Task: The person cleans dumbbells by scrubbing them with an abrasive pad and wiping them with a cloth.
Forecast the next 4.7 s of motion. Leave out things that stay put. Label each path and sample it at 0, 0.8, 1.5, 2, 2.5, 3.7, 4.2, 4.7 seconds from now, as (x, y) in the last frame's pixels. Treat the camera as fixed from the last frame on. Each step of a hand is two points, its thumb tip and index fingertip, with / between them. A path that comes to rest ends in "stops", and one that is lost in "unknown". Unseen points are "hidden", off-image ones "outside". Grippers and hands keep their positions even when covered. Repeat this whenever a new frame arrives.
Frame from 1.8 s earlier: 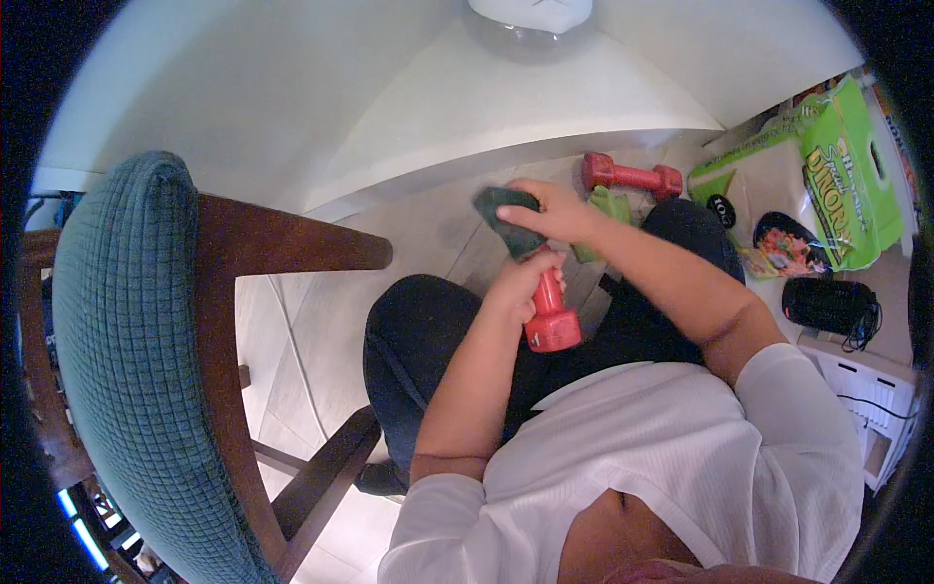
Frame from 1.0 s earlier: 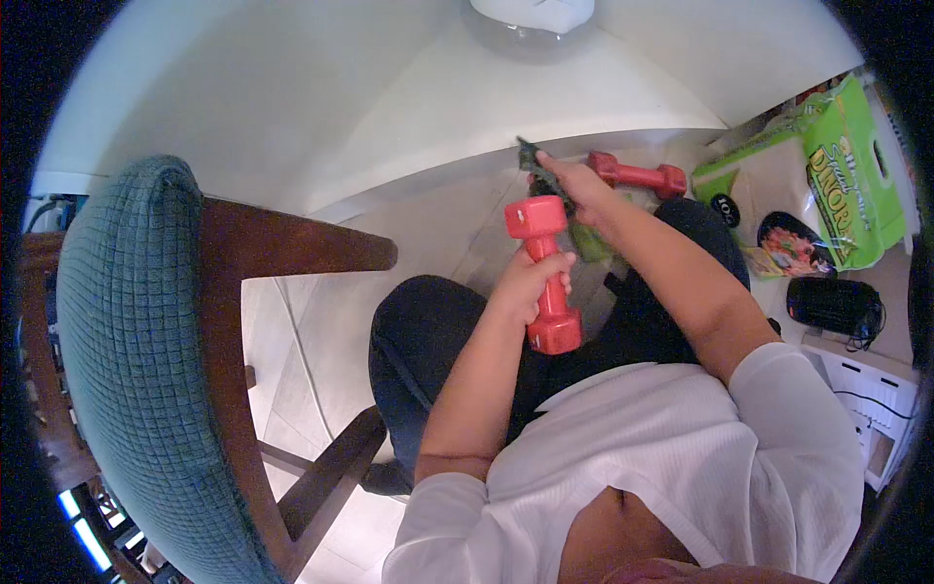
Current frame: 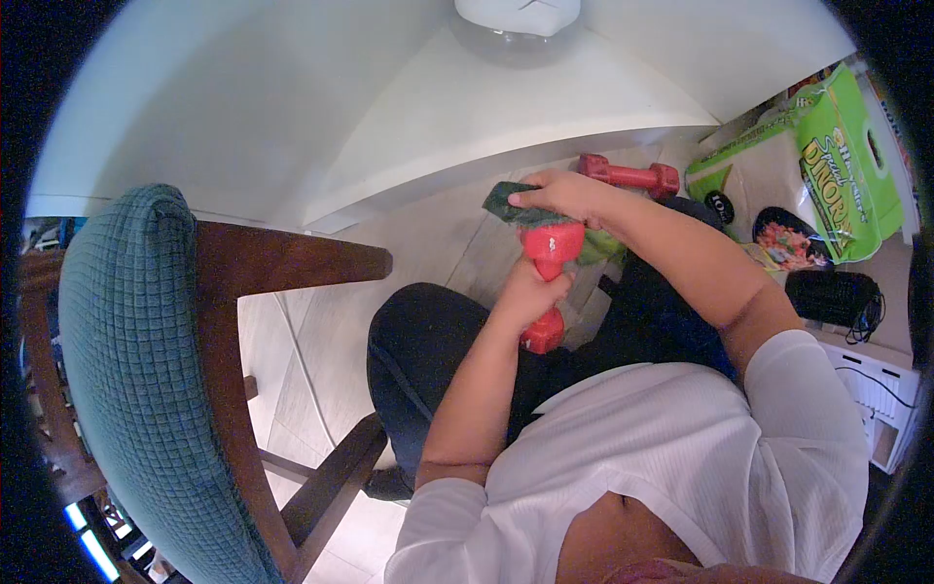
red dumbbell: (547, 282) (534, 282) (545, 280) (543, 278) (533, 277) (541, 289) (518, 281) (560, 340)
dark green scouring pad: (521, 204) (517, 243) (555, 236) (533, 239) (570, 124) (543, 226) (511, 206) (511, 206)
left hand: (569, 277)/(562, 270) (539, 251)/(541, 254) (571, 266)/(564, 265) (565, 264)/(560, 260) (547, 255)/(545, 253) (549, 271)/(549, 257) (522, 271)/(525, 249) (573, 335)/(581, 279)
right hand: (508, 200)/(512, 207) (511, 247)/(478, 218) (568, 243)/(515, 218) (538, 245)/(514, 225) (569, 99)/(551, 112) (543, 243)/(501, 206) (521, 196)/(519, 141) (544, 301)/(517, 235)

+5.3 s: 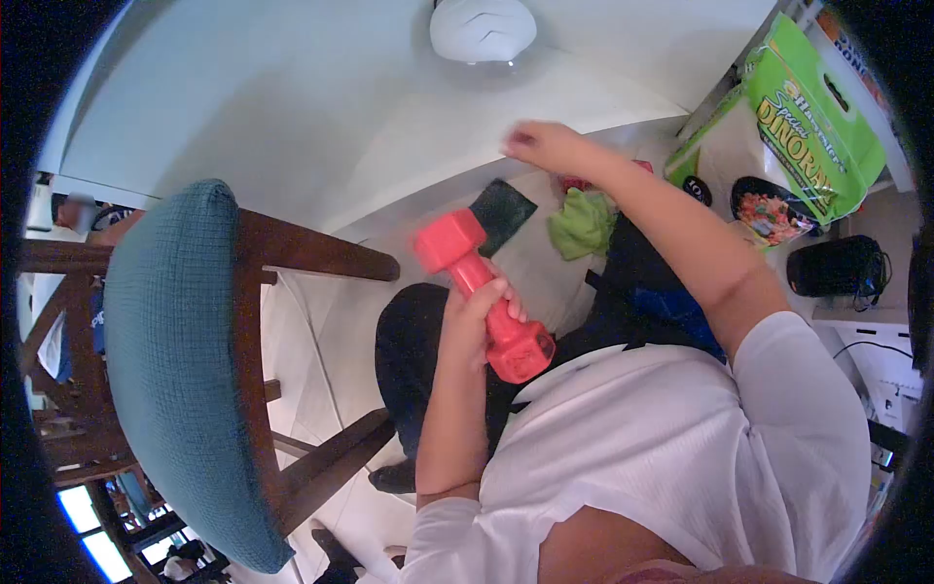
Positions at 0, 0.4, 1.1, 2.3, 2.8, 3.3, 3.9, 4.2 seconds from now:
red dumbbell: (483, 293) (495, 281) (501, 286) (499, 282) (479, 279) (499, 282) (490, 280) (489, 279)
light green cloth: (582, 223) (572, 218) (474, 240) (482, 219) (542, 228) (472, 244) (494, 240) (505, 243)
left hand: (502, 281)/(495, 272) (500, 267)/(500, 268) (518, 274)/(517, 273) (512, 269)/(511, 270) (485, 266)/(486, 262) (513, 269)/(510, 261) (496, 266)/(499, 266) (492, 266)/(496, 263)
right hand: (519, 164)/(521, 157) (554, 202)/(557, 193) (464, 236)/(464, 229) (509, 252)/(482, 251) (550, 227)/(527, 214) (484, 258)/(458, 247) (494, 242)/(467, 223) (499, 246)/(486, 200)

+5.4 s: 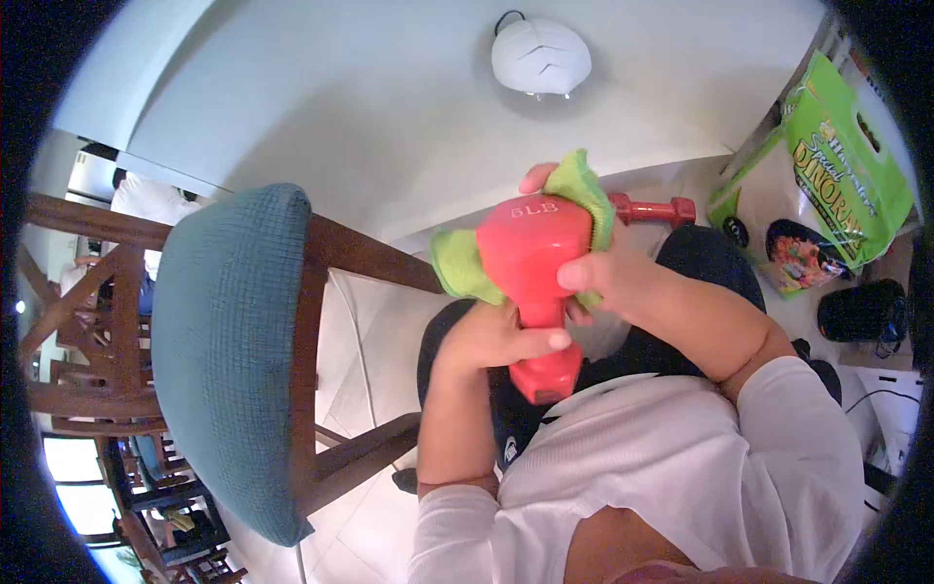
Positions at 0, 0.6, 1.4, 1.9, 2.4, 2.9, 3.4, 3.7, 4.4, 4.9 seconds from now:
red dumbbell: (541, 299) (500, 337) (503, 336) (483, 346) (509, 342) (511, 323) (472, 349) (475, 344) (471, 339) (467, 339)
light green cloth: (562, 212) (560, 237) (491, 296) (530, 283) (502, 334) (500, 330) (511, 294) (471, 324) (472, 313) (473, 309)
left hand: (565, 339)/(575, 296) (525, 339)/(521, 331) (517, 334)/(519, 328) (491, 356)/(499, 344) (531, 348)/(533, 335) (545, 370)/(515, 340) (515, 363)/(495, 345) (508, 361)/(495, 333) (502, 356)/(491, 327) (492, 358)/(493, 341)
right hand: (566, 275)/(529, 197) (576, 164)/(546, 168) (500, 302)/(481, 270) (534, 252)/(512, 266) (485, 318)/(489, 269) (484, 317)/(498, 248) (518, 251)/(503, 255) (472, 316)/(465, 287) (468, 309)/(458, 301) (471, 298)/(462, 302)

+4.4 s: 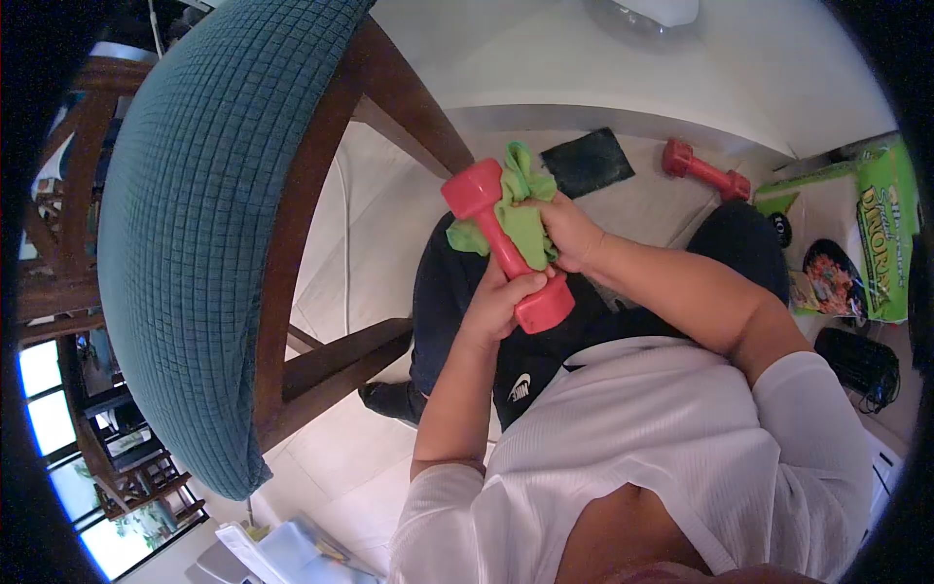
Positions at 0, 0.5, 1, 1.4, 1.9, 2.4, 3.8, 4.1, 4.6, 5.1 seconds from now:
red dumbbell: (506, 245) (501, 244) (513, 246) (518, 246) (511, 248) (531, 255) (514, 246) (516, 246) (512, 248) (501, 236)
light green cloth: (517, 213) (513, 209) (493, 208) (523, 214) (518, 216) (551, 218) (553, 216) (524, 239) (531, 222) (652, 213)
left hand: (544, 276)/(531, 237) (530, 275)/(531, 255) (550, 264)/(533, 232) (557, 275)/(532, 227) (547, 279)/(527, 233) (562, 295)/(549, 257) (548, 282)/(534, 240) (548, 276)/(528, 236) (549, 277)/(527, 233) (525, 266)/(526, 241)
right hand: (515, 206)/(501, 194) (516, 195)/(501, 199) (479, 219)/(489, 159) (519, 214)/(504, 189) (517, 209)/(501, 193) (541, 191)/(523, 199) (539, 201)/(522, 204) (510, 238)/(503, 219) (520, 208)/(514, 208) (653, 207)/(641, 170)

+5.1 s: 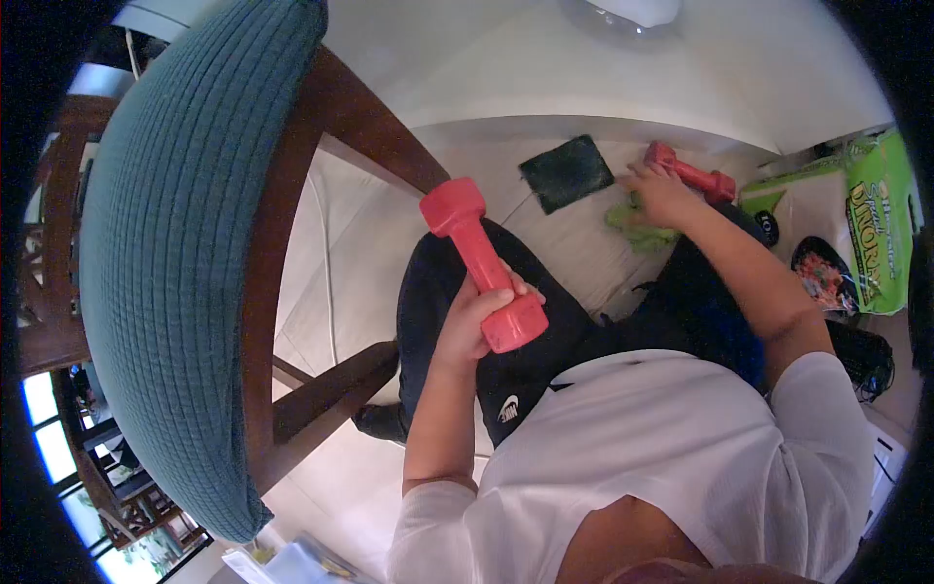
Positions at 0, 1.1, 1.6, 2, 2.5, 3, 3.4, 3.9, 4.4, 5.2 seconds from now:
red dumbbell: (483, 264) (497, 240) (502, 237) (502, 239) (504, 238) (499, 242) (501, 242) (502, 245) (577, 289) (576, 223)
dark green scouring pad: (566, 172) (505, 232) (507, 238) (512, 257) (508, 222) (491, 211) (481, 228) (495, 247) (621, 240) (632, 233)
light green cloth: (638, 223) (652, 208) stops
left hand: (509, 295)/(510, 267) (511, 271)/(521, 250) (518, 270)/(526, 240) (456, 250)/(521, 238) (453, 248)/(530, 237) (448, 251)/(522, 238) (458, 250)/(525, 235) (448, 256)/(512, 237) (511, 302)/(591, 303) (579, 244)/(548, 210)
right hand: (639, 217)/(625, 179) (526, 239)/(505, 224) (533, 241)/(508, 230) (535, 258)/(510, 251) (528, 226)/(506, 219) (513, 229)/(493, 218) (508, 234)/(494, 227) (519, 263)/(495, 250) (597, 203)/(555, 185) (611, 186)/(595, 214)

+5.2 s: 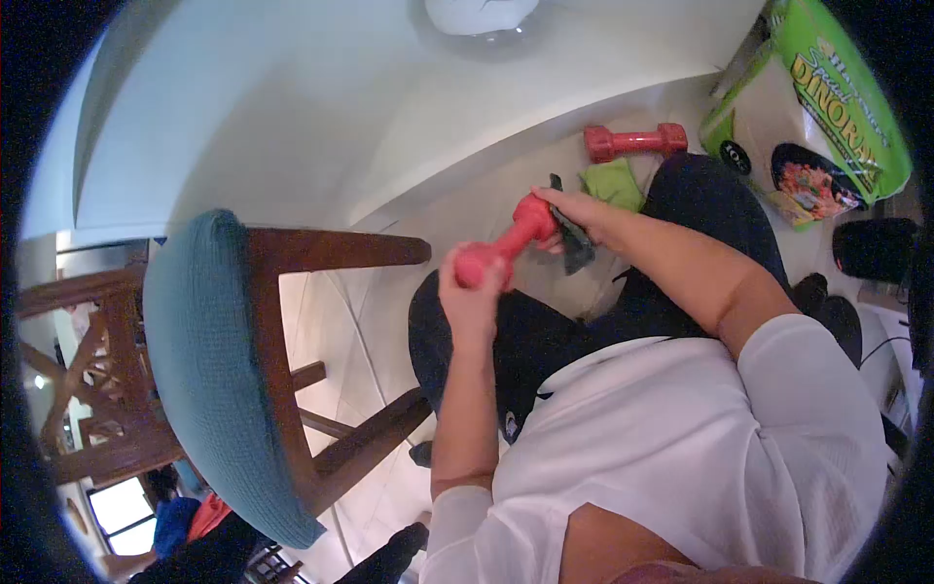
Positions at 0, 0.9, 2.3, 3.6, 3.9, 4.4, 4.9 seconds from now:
red dumbbell: (506, 244) (501, 208) (499, 203) (476, 152) stops
dark green scouring pad: (569, 229) (586, 129) (559, 197) (502, 101) (512, 208) (484, 138) (497, 133)
left hand: (504, 266)/(470, 246) (451, 219)/(458, 220) (460, 214)/(464, 214) (435, 187)/(446, 179) (430, 190)/(447, 179) (435, 186)/(449, 179) (439, 182)/(450, 175)
right hand: (534, 194)/(532, 224) (565, 104)/(573, 97) (527, 188)/(531, 163) (487, 105)/(485, 80) (509, 182)/(513, 164) (504, 143)/(480, 121) (505, 136)/(482, 116)

